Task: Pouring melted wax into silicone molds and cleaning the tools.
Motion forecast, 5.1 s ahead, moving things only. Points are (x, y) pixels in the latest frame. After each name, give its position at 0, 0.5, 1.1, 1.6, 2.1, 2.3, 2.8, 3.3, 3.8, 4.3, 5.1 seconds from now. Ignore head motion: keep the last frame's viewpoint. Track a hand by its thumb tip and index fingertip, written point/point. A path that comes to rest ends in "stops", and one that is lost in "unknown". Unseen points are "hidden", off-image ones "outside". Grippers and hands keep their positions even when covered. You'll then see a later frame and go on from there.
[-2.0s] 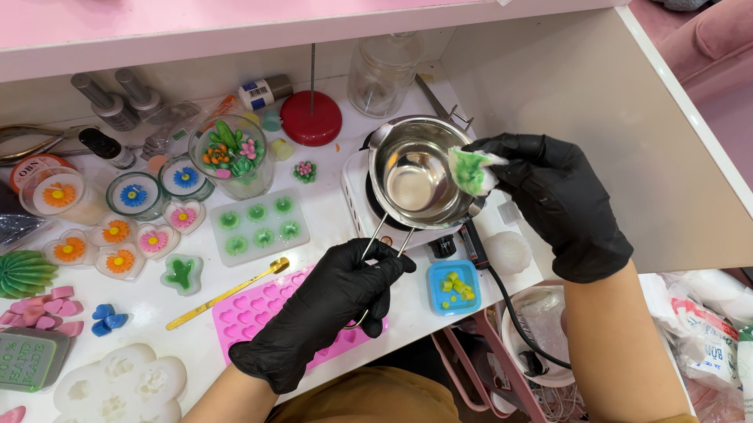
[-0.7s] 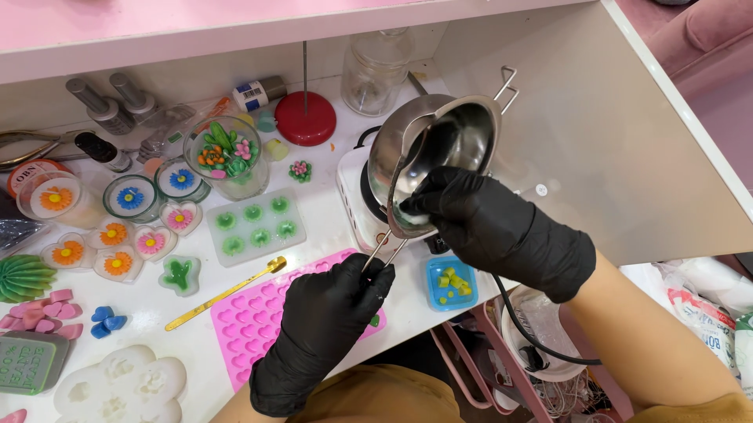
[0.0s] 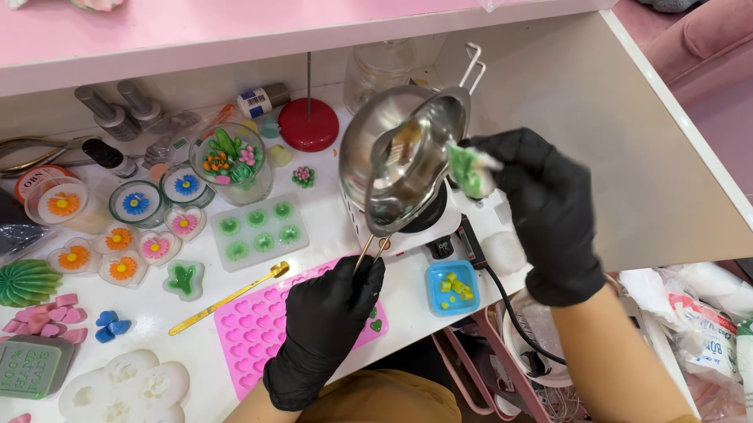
steel melting pot: (404, 159) (406, 148) (432, 165) (416, 165) stops
green-stained tissue: (471, 170) (400, 224) (414, 224) (486, 230) (424, 305) (403, 294) stops
left hand: (366, 281)/(375, 261) (383, 274)/(377, 255) (388, 278)/(378, 263) (390, 267)/(385, 279) (350, 236)/(384, 255) (294, 255)/(308, 234) (63, 325)/(87, 296) (207, 309)/(217, 276) (251, 305)/(260, 278) (369, 331)/(347, 271) (358, 299)/(336, 236)
right hand: (485, 184)/(470, 166) (425, 239)/(410, 212) (433, 207)/(425, 197) (515, 228)/(490, 203) (439, 294)/(429, 270) (408, 288)/(400, 266) (423, 278)/(421, 265) (439, 320)/(447, 292) (431, 245)/(452, 240) (428, 249)/(450, 239) (426, 247)/(454, 233)

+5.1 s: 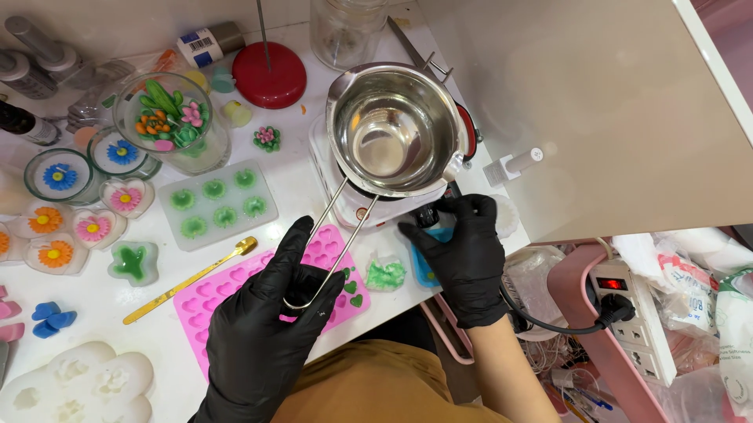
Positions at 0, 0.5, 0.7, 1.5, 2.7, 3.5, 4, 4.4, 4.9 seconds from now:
blue square silicone mold: (426, 261) (426, 261) (426, 261) (493, 254) (407, 85) (434, 94) (172, 181) (170, 390) (216, 332)
yellow-green wax pieces: hidden hidden hidden (495, 235) (414, 162) (393, 160) (393, 160) (393, 160) hidden
left hand: (334, 293)/(303, 222) (330, 283)/(299, 220) (335, 289)/(294, 224) (249, 267)/(227, 205) (379, 106)/(369, 84) (394, 102)/(384, 87) (106, 148)/(157, 157) (123, 382)/(144, 357) (40, 383)/(7, 358)
right hand: (410, 225)/(441, 208) (422, 228)/(434, 216) (417, 235)/(444, 218) (519, 298)/(504, 276) (474, 148)/(495, 106) (471, 141)/(485, 108) (525, 173)/(534, 165) (371, 319)/(354, 305) (255, 305)/(247, 275)

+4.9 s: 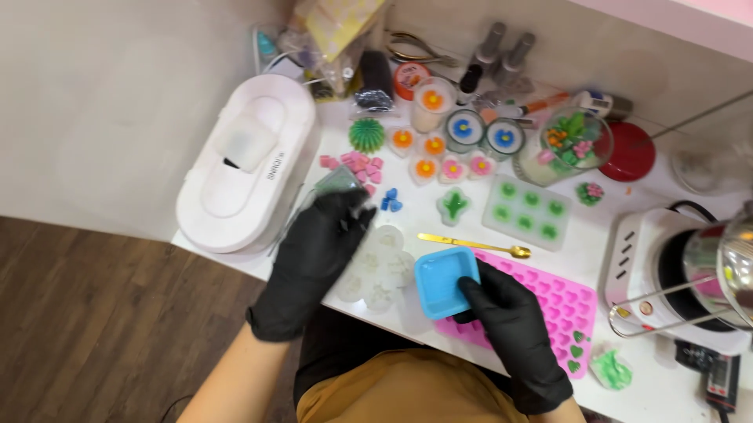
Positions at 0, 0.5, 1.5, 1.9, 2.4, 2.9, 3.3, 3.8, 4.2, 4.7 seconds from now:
blue square silicone mold: (447, 283) (443, 265) (482, 258) (485, 268) (471, 269) (455, 262) (404, 246) (411, 243) (408, 236) (403, 232)
green lettered square mold: (335, 184) (349, 185) (210, 193) (197, 199) (179, 206) stops
translucent white square mold: (246, 141) (246, 141) (246, 141) (236, 150) (229, 147) (220, 143) stops
pile of pink wax hearts: (361, 167) (361, 167) (361, 167) (361, 167) (361, 167) (361, 167) (361, 167) (356, 190) (358, 193) (359, 196)
single pink wax heart: (297, 224) (297, 224) (297, 224) (297, 224) (297, 224) (340, 233) (375, 241) (381, 248) (377, 241) (375, 239)
left hand: (373, 226)/(366, 200) (359, 204)/(337, 154) (250, 196)/(197, 152) (255, 169)/(225, 139) (275, 167)/(244, 130) (314, 237)/(320, 223) (358, 218)/(366, 197) (349, 197)/(359, 182) (348, 205)/(357, 192) (349, 196)/(356, 181)
right hand: (463, 289)/(463, 264) (467, 271)/(467, 251) (507, 270)/(509, 252) (511, 281)/(513, 265) (495, 279)/(500, 260) (480, 276)/(484, 257) (428, 256)/(430, 239) (433, 251)/(435, 233) (432, 245)/(435, 226) (426, 242)/(429, 224)

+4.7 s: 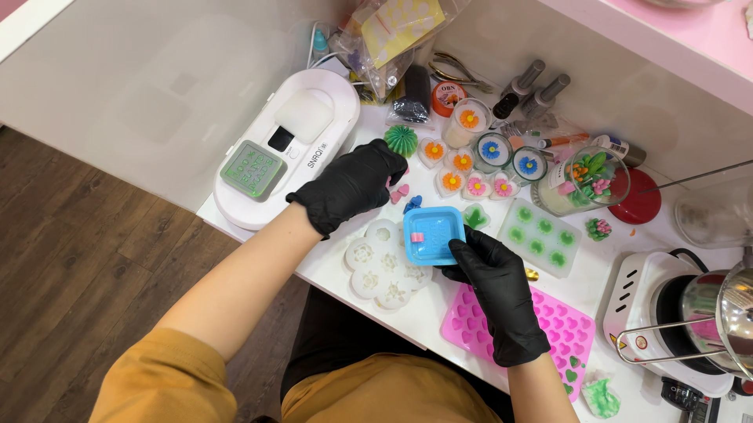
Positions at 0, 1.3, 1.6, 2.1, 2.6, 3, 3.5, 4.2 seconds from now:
blue square silicone mold: (434, 236) (444, 234) (441, 234) (437, 232) (449, 225) (484, 222) (484, 224) (449, 231)
pile of pink wax hearts: (399, 193) (443, 236) (440, 236) (437, 234) (451, 225) (483, 223) (484, 224) (447, 231)
left hand: (389, 191)/(399, 178) (392, 200)/(402, 189) (390, 193)/(395, 188) (416, 192)/(419, 183) (385, 159)/(390, 146) (363, 204)/(375, 190) (370, 197)/(378, 191) (429, 221)/(439, 204)
right hand: (459, 249)/(460, 233) (470, 248)/(467, 236) (467, 247)/(464, 235) (462, 245)/(455, 233) (472, 241)/(466, 225) (509, 240)/(499, 225) (511, 242)/(503, 229) (467, 244)/(461, 229)

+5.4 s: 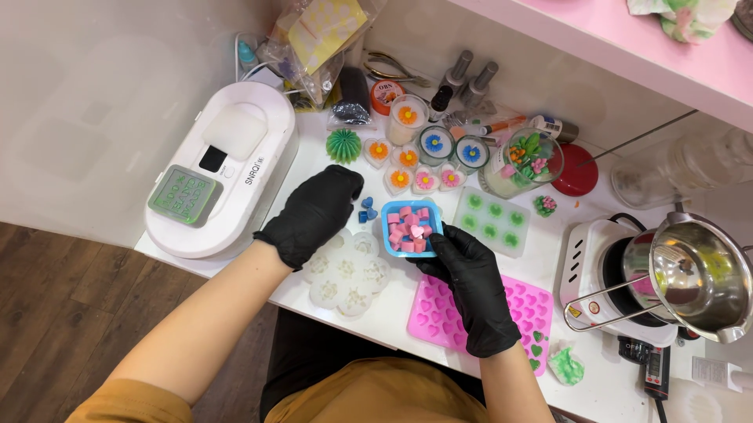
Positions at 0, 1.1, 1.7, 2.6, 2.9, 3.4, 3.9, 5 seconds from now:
blue square silicone mold: (412, 228) (433, 228) (451, 224) (367, 187) (351, 179) (343, 182) stops
pile of pink wax hearts: (409, 229) (430, 228) (450, 224) (363, 187) (350, 181) (343, 182) stops
left hand: (347, 203)/(355, 195) (344, 214)/(358, 194) (390, 209)/(399, 195) (369, 217)/(362, 160) (351, 207)/(349, 170) (396, 281)/(396, 223) (397, 312)/(400, 285) (396, 251)/(392, 243)
right hand: (437, 242)/(431, 228) (456, 245)/(447, 231) (479, 241)/(472, 226) (402, 226)/(393, 206) (425, 269)/(411, 247) outside/(576, 404) outside/(623, 405) (642, 415)/(613, 394)

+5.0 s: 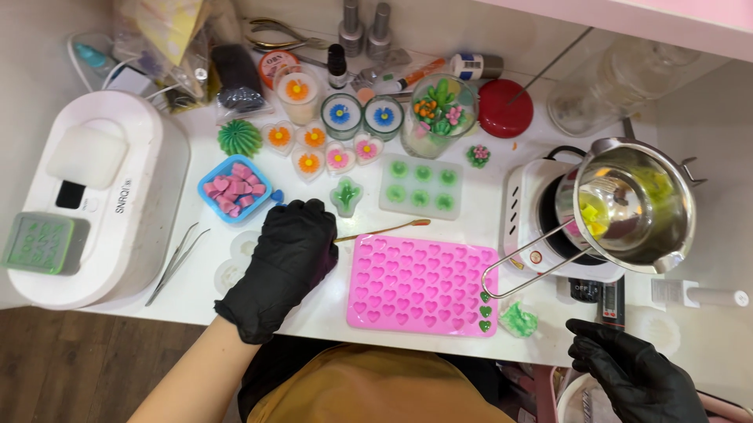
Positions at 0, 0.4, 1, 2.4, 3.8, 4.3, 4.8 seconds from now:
gold spoon: (371, 231) (365, 231) (437, 244) (662, 242) (669, 258) (685, 238) (655, 224)
left hand: (326, 244)/(319, 238) (321, 242)/(316, 236) (362, 276)/(372, 257) (366, 273)/(382, 246) (356, 273)/(371, 246) unknown
right hand: (626, 348)/(598, 332) (626, 341)/(590, 330) (586, 391)/(589, 358) (693, 262)/(700, 245) (700, 273)/(707, 252) (727, 245)/(720, 236) (719, 244)/(709, 235)

